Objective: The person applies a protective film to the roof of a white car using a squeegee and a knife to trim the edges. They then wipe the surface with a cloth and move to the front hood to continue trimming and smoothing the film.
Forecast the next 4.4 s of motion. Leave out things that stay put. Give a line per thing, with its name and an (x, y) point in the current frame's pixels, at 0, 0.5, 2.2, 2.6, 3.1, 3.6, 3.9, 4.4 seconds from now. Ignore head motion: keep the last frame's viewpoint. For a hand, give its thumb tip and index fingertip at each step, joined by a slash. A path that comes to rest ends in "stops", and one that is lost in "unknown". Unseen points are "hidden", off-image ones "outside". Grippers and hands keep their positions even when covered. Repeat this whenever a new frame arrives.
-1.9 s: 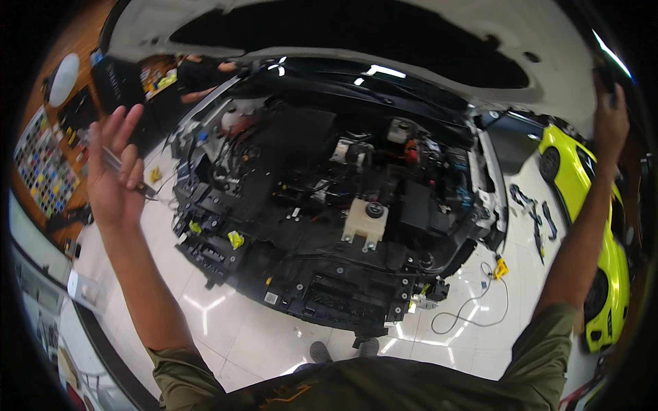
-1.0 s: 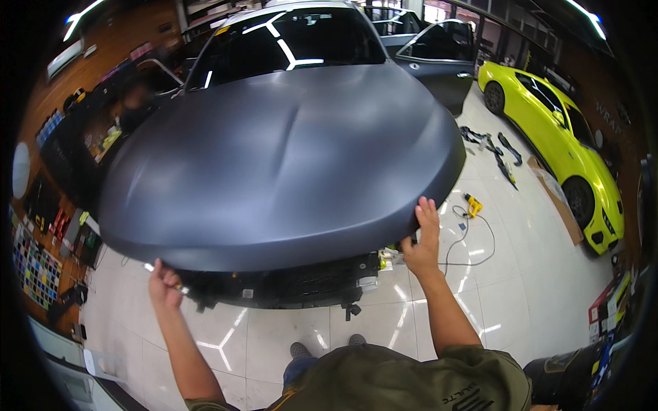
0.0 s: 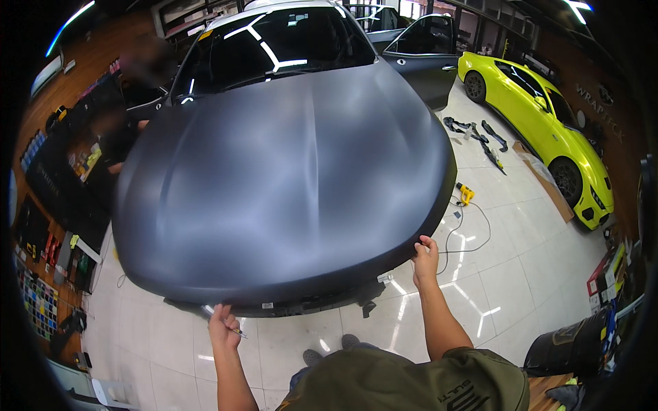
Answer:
matte grey car hood: (283, 185) (277, 171) stops
curved metal tweezers: (226, 323) (232, 362) (184, 368) outside (500, 334) (534, 229) (515, 164) (489, 125)
slim silver knife: (218, 316) (225, 357) (180, 361) outside (498, 328) (531, 225) (512, 161) (464, 110)
left hand: (218, 304)/(222, 301) (223, 350)/(229, 347) (162, 348)/(167, 340) (279, 393)/(289, 379) (430, 196)/(424, 190) (455, 141)/(447, 140) (436, 109)/(427, 109) (412, 82)/(405, 80)
right hand: (416, 244)/(420, 237) (368, 243)/(366, 234) (181, 374)/(184, 371) outside (494, 340)/(492, 341) (531, 233)/(529, 234) (515, 167)/(513, 169) (485, 127)/(486, 129)

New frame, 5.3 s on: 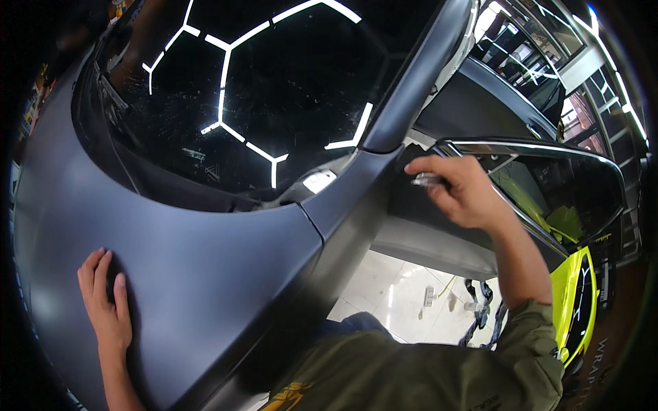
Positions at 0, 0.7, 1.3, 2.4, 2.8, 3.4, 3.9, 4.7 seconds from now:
curved metal tweezers: (430, 183) (380, 157) (381, 116) (378, 71) (404, 131) (404, 121) (393, 143) (386, 127)
slim silver knife: (428, 177) (371, 147) (378, 106) (204, 112) (149, 285) (162, 235) hidden hidden
left hand: (113, 280)/(104, 258) (112, 283)/(102, 256) (111, 281)/(103, 256) (196, 115)/(204, 133) (139, 302)/(136, 300) (285, 207)/(295, 176) (336, 186)/(345, 168) (316, 135)/(324, 125)
right hand: (432, 191)/(409, 171) (400, 152)/(373, 151) (396, 132)/(391, 126) (388, 103)/(363, 80) (435, 146)/(413, 123) (435, 125)/(415, 110) (436, 126)/(407, 115) (422, 105)/(390, 102)

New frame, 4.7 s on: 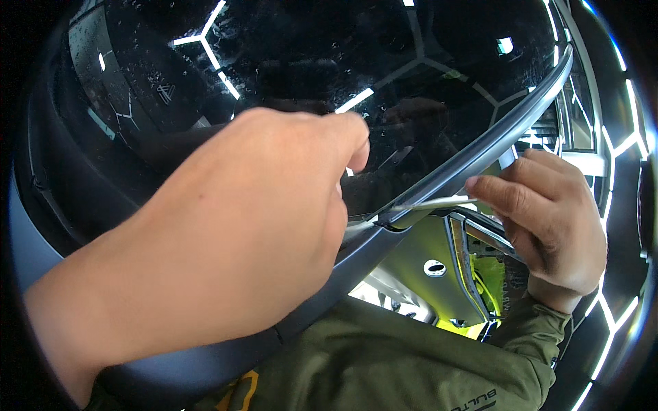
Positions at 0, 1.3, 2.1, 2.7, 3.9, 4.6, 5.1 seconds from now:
curved metal tweezers: (440, 203) (431, 211) (435, 215) (425, 216) (475, 223) (92, 399) (69, 342)
left hand: (340, 188)/(360, 164) (344, 174)/(379, 140) (310, 213)/(335, 196) (310, 221)/(337, 201) (458, 113)/(405, 89) unknown
right hand: (502, 208)/(473, 179) (483, 218)/(453, 191) (479, 230)/(463, 208) (483, 223)/(461, 203) (471, 243)/(473, 222) unknown

